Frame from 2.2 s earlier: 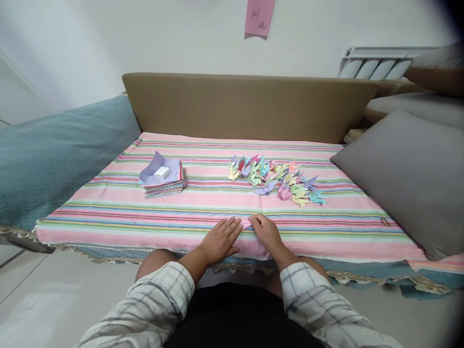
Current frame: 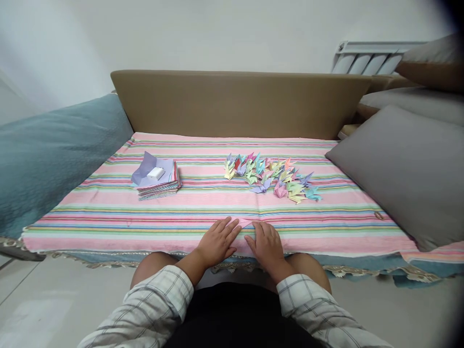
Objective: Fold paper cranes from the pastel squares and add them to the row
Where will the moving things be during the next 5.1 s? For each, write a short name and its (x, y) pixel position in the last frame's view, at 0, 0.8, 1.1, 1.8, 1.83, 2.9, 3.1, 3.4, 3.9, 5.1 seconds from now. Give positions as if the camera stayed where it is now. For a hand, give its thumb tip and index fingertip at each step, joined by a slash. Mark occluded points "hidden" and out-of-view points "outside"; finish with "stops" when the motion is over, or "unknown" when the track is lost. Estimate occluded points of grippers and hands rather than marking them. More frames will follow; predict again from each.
pink origami paper: (244, 223) (237, 224) (237, 225) hidden hidden (227, 223) (228, 223) (231, 225) (234, 225) (239, 225)
left hand: (236, 250)/(242, 228) (238, 247)/(242, 226) (233, 248)/(239, 225) (234, 246)/(237, 222) (233, 245)/(237, 221) (224, 250)/(226, 229) (223, 249)/(228, 229) (224, 251)/(230, 230) (232, 252)/(233, 231) (231, 253)/(239, 231)
right hand: (247, 235)/(252, 223) (237, 240)/(239, 220) (236, 238)/(238, 221) (229, 242)/(232, 219) (229, 242)/(232, 219) (230, 250)/(227, 228) (236, 249)/(232, 229) (242, 246)/(240, 227) (242, 245)/(241, 227) (252, 235)/(256, 223)

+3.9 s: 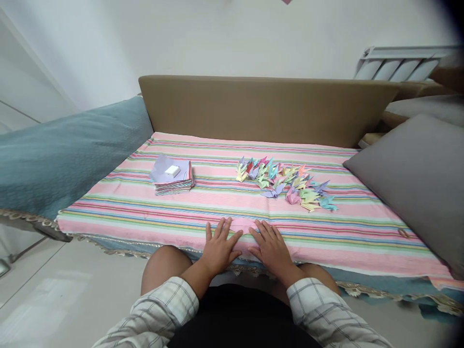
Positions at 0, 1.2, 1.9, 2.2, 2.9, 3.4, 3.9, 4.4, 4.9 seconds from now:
left hand: (240, 252)/(242, 232) (238, 253)/(248, 232) (240, 251)/(247, 234) (237, 250)/(247, 231) (231, 249)/(243, 234) (230, 247)/(243, 233) (226, 248)/(237, 231) (233, 236)/(236, 231) (241, 235)/(240, 233)
right hand: (250, 246)/(250, 229) (261, 238)/(265, 226) (241, 249)/(245, 225) (241, 249)/(243, 228) (251, 247)/(249, 229) (258, 239)/(259, 224) (241, 248)/(241, 226) (243, 242)/(241, 226) (246, 234)/(246, 231)

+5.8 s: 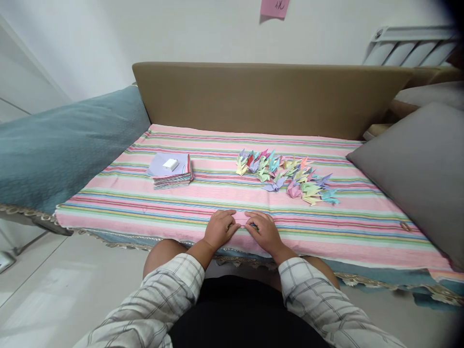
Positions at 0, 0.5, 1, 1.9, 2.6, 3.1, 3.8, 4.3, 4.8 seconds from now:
right hand: (246, 225)/(247, 227) (246, 223)/(247, 226) (242, 225)/(243, 223) (245, 223)/(246, 225) (246, 221)/(247, 225) (246, 221)/(248, 222) (250, 221)/(246, 218) (252, 222)/(247, 220) (252, 222)/(244, 216)

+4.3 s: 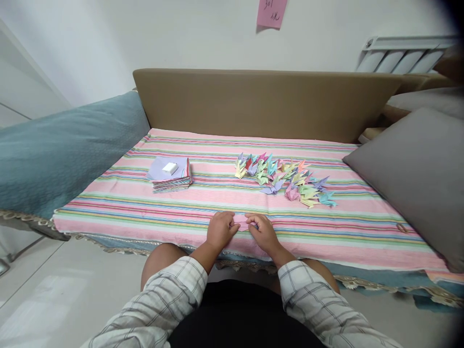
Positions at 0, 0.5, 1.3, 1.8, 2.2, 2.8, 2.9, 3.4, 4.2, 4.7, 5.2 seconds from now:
left hand: (237, 226)/(233, 228) (235, 225)/(234, 225) (233, 228)/(243, 225) (233, 231)/(244, 225) (234, 232)/(244, 224) (235, 243)/(241, 226) (233, 243)/(239, 227) (234, 244)/(239, 230) (248, 248)/(245, 223) (235, 228)/(242, 224) (237, 228)/(240, 223)
right hand: (251, 225)/(246, 223) (251, 226)/(244, 219) (251, 225)/(243, 218) (248, 230)/(245, 218) (243, 243)/(243, 223) (244, 240)/(243, 223) (244, 240)/(243, 223) (244, 239)/(243, 223) (253, 227)/(249, 216) (247, 224)/(243, 222) (245, 226)/(245, 223)

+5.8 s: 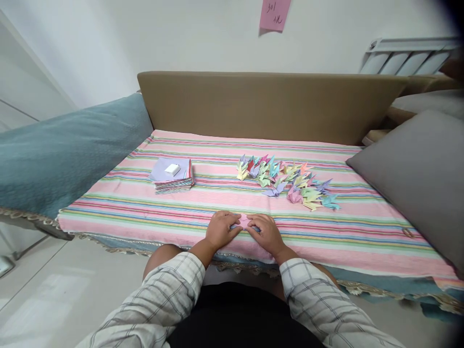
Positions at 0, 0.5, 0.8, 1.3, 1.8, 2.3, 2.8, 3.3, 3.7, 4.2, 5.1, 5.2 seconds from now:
right hand: (247, 227)/(248, 227) (248, 224)/(248, 227) (248, 222)/(249, 226) (247, 222)/(249, 226) (247, 226)/(246, 227) (246, 223)/(247, 228) (246, 223)/(248, 227) (248, 222)/(248, 223) (250, 222)/(243, 217) (250, 222)/(242, 220) stops

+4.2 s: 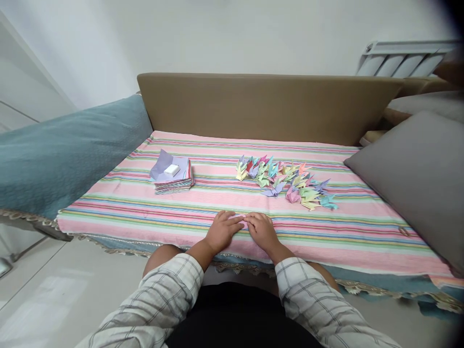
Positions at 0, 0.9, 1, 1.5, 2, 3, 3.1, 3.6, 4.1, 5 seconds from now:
left hand: (237, 228)/(245, 226) (235, 235)/(242, 225) (235, 235)/(240, 225) (237, 226)/(240, 224) (236, 222)/(239, 219) (238, 238)/(245, 225) (239, 238)/(245, 224) (240, 239)/(246, 225) (240, 228)/(241, 223) (241, 222)/(239, 224)
right hand: (249, 222)/(241, 220) (243, 235)/(240, 222) (243, 235)/(240, 222) (244, 233)/(241, 221) (244, 222)/(241, 218) (245, 222)/(249, 222) (246, 222)/(248, 221) (257, 216)/(257, 214) (248, 226)/(246, 223) (248, 221)/(250, 226)

